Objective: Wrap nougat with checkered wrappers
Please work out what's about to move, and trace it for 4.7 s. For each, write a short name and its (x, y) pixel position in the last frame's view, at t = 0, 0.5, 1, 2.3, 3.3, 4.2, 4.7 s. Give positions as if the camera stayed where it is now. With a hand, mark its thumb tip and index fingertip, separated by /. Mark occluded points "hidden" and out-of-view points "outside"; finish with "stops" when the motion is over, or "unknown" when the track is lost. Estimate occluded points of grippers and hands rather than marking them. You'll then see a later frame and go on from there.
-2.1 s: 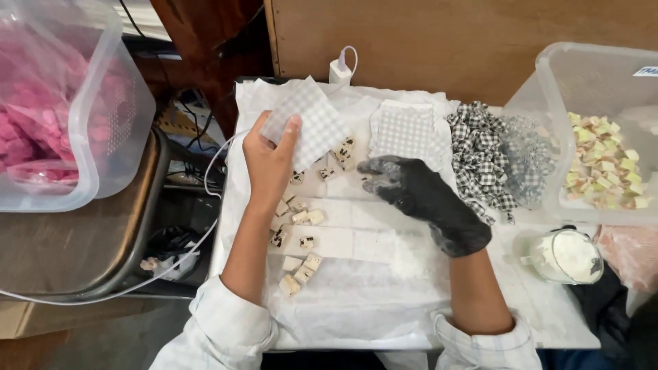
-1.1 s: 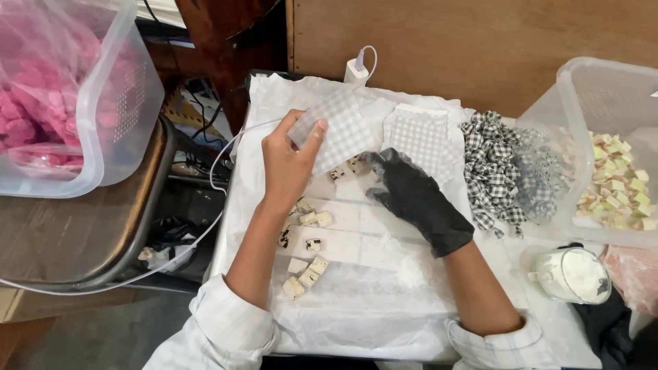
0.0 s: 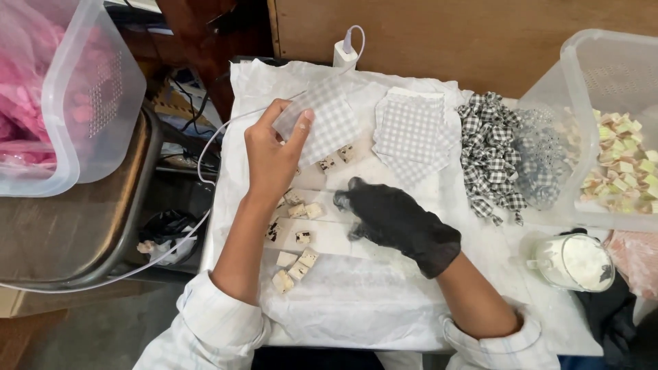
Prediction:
checkered wrapper: (322, 121) (334, 127) (354, 155) (389, 154) (384, 148) (394, 157) (388, 152)
cream nougat cube: (363, 202) (367, 184) (373, 160) (382, 165) (383, 159) (384, 166) (380, 162)
left hand: (309, 118)/(306, 123) (324, 132)/(321, 129) (335, 151)/(345, 138) (349, 153)/(355, 160) (339, 149)/(361, 157) (369, 165)/(373, 151) (370, 157)/(369, 140)
right hand: (362, 221)/(353, 189) (361, 180)/(359, 165) (363, 168)/(378, 154) (378, 175)/(393, 168) (381, 168)/(397, 159) (388, 169)/(402, 159) (383, 175)/(405, 155)

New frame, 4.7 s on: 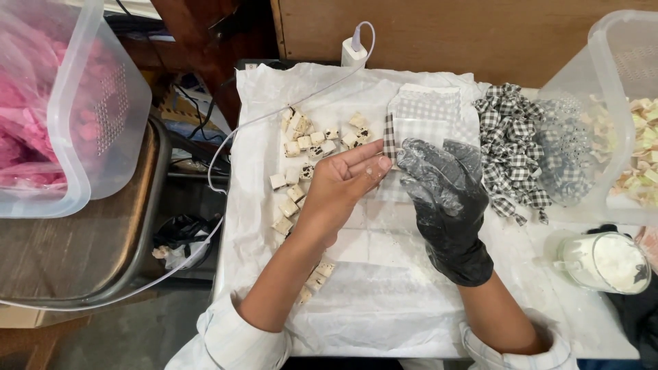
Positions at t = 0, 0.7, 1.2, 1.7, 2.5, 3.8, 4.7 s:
checkered wrapper: (404, 156) (379, 140) (375, 132) (396, 153) (379, 147) (380, 155) (407, 164)
cream nougat cube: (396, 166) (377, 146) (369, 140) (396, 159) (366, 157) hidden hidden
left hand: (386, 163)/(382, 143) (373, 156)/(370, 135) (368, 148)/(359, 123) (396, 169)/(380, 138) (379, 166)/(378, 147) (400, 174)/(389, 156) (406, 181)/(395, 157)
right hand: (399, 180)/(423, 159) (375, 189)/(402, 156) (409, 167)/(433, 138) (410, 165)/(424, 121) (397, 179)/(389, 157) (391, 186)/(397, 174) (412, 175)/(422, 155)

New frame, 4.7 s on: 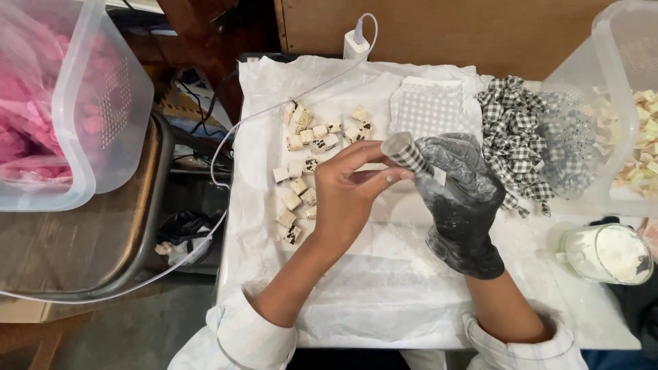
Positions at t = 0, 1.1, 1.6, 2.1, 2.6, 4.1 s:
checkered wrapper: (410, 156) (413, 157) (413, 158) (409, 159) (397, 162) (386, 164)
left hand: (410, 172)/(398, 149) (417, 173)/(414, 144) (415, 173)/(409, 142) (416, 172)/(412, 147) (411, 168)/(407, 145) (403, 175)/(402, 159)
right hand: (416, 167)/(426, 147) (414, 161)/(429, 154) (413, 167)/(427, 154) (409, 165)/(426, 137) (422, 166)/(423, 142) (419, 183)/(429, 148)

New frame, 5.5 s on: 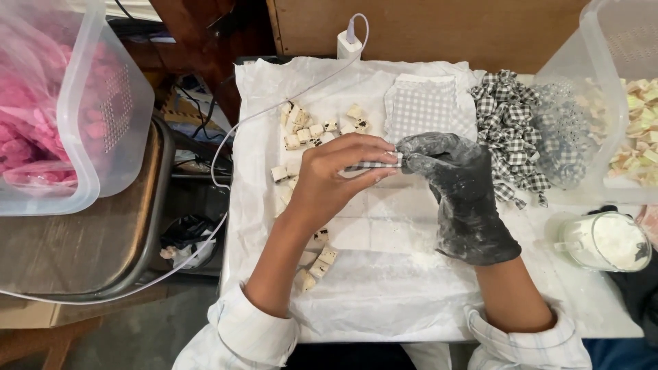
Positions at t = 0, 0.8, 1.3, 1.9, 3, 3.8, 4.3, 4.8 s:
checkered wrapper: (381, 162) (381, 161) (376, 162) (369, 164) (368, 166) (380, 164) stops
left hand: (394, 172)/(396, 160) (394, 172)/(395, 158) (394, 173)/(391, 154) (386, 166)/(384, 152) (383, 161)/(381, 159) (403, 184)/(400, 146) (396, 178)/(394, 157) (405, 181)/(401, 156)
right hand: (405, 167)/(411, 146) (402, 171)/(414, 151) (403, 184)/(418, 144) (402, 184)/(405, 161) (403, 180)/(402, 171) (394, 172)/(411, 147) (401, 171)/(408, 158) (418, 173)/(432, 162)

